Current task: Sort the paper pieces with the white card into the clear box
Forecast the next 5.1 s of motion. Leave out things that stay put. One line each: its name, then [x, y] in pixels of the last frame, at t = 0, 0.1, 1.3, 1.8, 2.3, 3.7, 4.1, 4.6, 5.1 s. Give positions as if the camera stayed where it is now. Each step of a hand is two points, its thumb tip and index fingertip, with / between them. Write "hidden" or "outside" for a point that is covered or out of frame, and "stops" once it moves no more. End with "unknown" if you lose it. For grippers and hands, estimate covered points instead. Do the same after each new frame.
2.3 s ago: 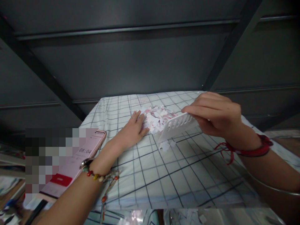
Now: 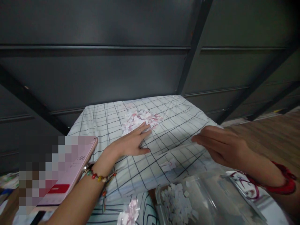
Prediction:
white slotted plastic card: [183, 148] [188, 157] [146, 112] [141, 125] [136, 129] [145, 129] [148, 130] [153, 128] [154, 117]
single white paper scrap: hidden hidden hidden [127, 138] [128, 141] [139, 145] [143, 147] [147, 149] [147, 150]
left hand: [148, 152]/[153, 131] [149, 155]/[157, 134] [122, 124]/[122, 118] [114, 130]/[115, 128] [115, 131]/[115, 129] [116, 130]/[116, 127] [117, 130]/[117, 126] [118, 129]/[117, 125] [121, 129]/[120, 124]
right hand: [205, 140]/[191, 143] [215, 148]/[199, 151] [157, 103]/[147, 103] [151, 115]/[142, 116] [146, 120]/[139, 123] [155, 117]/[147, 122] [157, 117]/[149, 122] [161, 116]/[154, 119] [162, 107]/[155, 109]

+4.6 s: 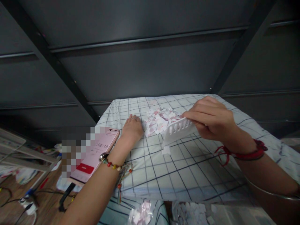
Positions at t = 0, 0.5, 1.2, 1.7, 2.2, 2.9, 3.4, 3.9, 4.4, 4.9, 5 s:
white slotted plastic card: [180, 131] [182, 117] [189, 145] [202, 156] [252, 223] [243, 196] [179, 121] [162, 124] [161, 126] [166, 123] [171, 123]
single white paper scrap: [166, 151] [167, 151] [167, 151] [173, 157] [188, 186] hidden hidden hidden hidden hidden hidden
left hand: [138, 124]/[138, 119] [141, 124]/[141, 119] [144, 156]/[143, 143] [144, 166]/[141, 150] [151, 188]/[150, 164] [149, 176]/[147, 156] [142, 128]/[137, 120] [142, 123]/[137, 117] [143, 124]/[139, 117] stops
right hand: [193, 117]/[183, 120] [196, 106]/[185, 107] [210, 136]/[196, 136] [228, 147]/[207, 146] outside/[280, 218] [292, 189]/[260, 185] [187, 109]/[180, 107] [172, 115]/[166, 112] [173, 120]/[165, 115] [177, 115]/[173, 112] [181, 113]/[177, 111]

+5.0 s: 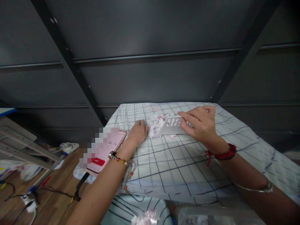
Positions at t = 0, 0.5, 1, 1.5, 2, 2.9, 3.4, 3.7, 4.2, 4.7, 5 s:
white slotted plastic card: [173, 126] [185, 123] [187, 128] [190, 126] [189, 125] [191, 133] [193, 130] [192, 128] [192, 129] [194, 131] [194, 128]
single pink paper scrap: [173, 136] [173, 135] [172, 138] [172, 138] [172, 138] [176, 148] stops
left hand: [148, 126]/[144, 122] [157, 128]/[154, 120] [158, 129]/[155, 121] [158, 129]/[156, 121] [162, 133]/[158, 122] [161, 132]/[159, 122] [160, 132]/[158, 122] [160, 133]/[158, 123] [171, 142]/[175, 142] [170, 142]/[176, 143] [167, 141]/[173, 142]
right hand: [182, 117]/[179, 115] [189, 115]/[187, 115] [196, 119]/[192, 119] [199, 117]/[195, 117] [198, 118]/[194, 118] [201, 122]/[196, 124] [203, 119]/[197, 120] [203, 118]/[197, 118] [203, 118]/[199, 121] stops

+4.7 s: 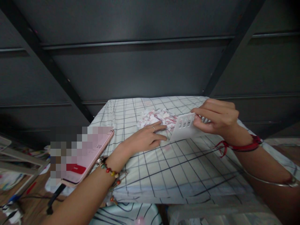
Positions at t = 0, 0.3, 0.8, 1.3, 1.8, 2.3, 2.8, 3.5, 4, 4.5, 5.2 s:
white slotted plastic card: [186, 128] [186, 125] [183, 127] [177, 125] [173, 130] [174, 133] [182, 133] [185, 126] [193, 121] [195, 122] [196, 122]
left hand: [160, 140]/[167, 141] [158, 139]/[164, 140] [152, 139]/[156, 127] [151, 134]/[154, 126] [150, 132]/[154, 127] [150, 133]/[154, 128] [150, 132]/[154, 128] [150, 132]/[154, 129] [150, 133]/[154, 129] stops
right hand: [195, 114]/[192, 117] [196, 113]/[192, 115] [193, 114]/[189, 116] [188, 115]/[184, 117] [183, 123]/[178, 120] [183, 126]/[179, 123] [189, 120]/[187, 121] [195, 114]/[189, 117] [201, 109]/[196, 110] [202, 109]/[200, 111] [202, 108]/[200, 110]

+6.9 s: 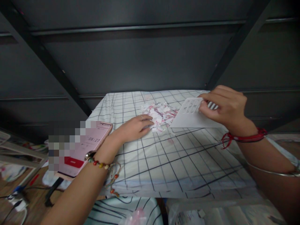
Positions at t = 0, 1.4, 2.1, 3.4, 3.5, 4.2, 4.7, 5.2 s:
white slotted plastic card: [193, 114] [184, 119] [185, 117] [175, 122] [175, 124] [174, 125] [178, 123] [178, 126]
left hand: [150, 128]/[154, 126] [150, 128]/[154, 126] [150, 128]/[154, 126] [150, 128]/[154, 125] [150, 128]/[154, 125] [150, 128]/[153, 125] [151, 135]/[157, 126] [151, 138]/[156, 123]
right hand: [202, 101]/[198, 103] [194, 106]/[190, 108] [196, 105]/[191, 108] [186, 113]/[183, 115] [186, 114]/[182, 115] [184, 115]/[181, 115] [189, 112]/[186, 114] [188, 114]/[184, 115]

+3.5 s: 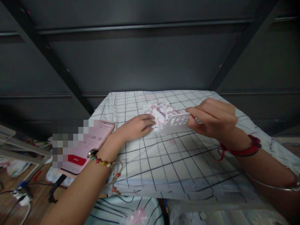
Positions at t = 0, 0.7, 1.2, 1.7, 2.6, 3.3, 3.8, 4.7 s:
white slotted plastic card: [178, 124] [177, 125] [181, 123] [181, 126] [172, 128] [168, 126] [170, 132] [178, 140]
left hand: [152, 128]/[156, 125] [152, 127]/[156, 125] [153, 135]/[159, 126] [153, 137]/[159, 123] [148, 123]/[152, 114] [148, 124]/[152, 116] [147, 125]/[152, 117] [151, 128]/[156, 120]
right hand: [189, 114]/[186, 115] [188, 115]/[184, 115] [192, 112]/[189, 114] [191, 114]/[187, 115] [183, 121]/[180, 120] [181, 118]/[176, 116] [180, 125]/[177, 126] [190, 127]/[188, 132]

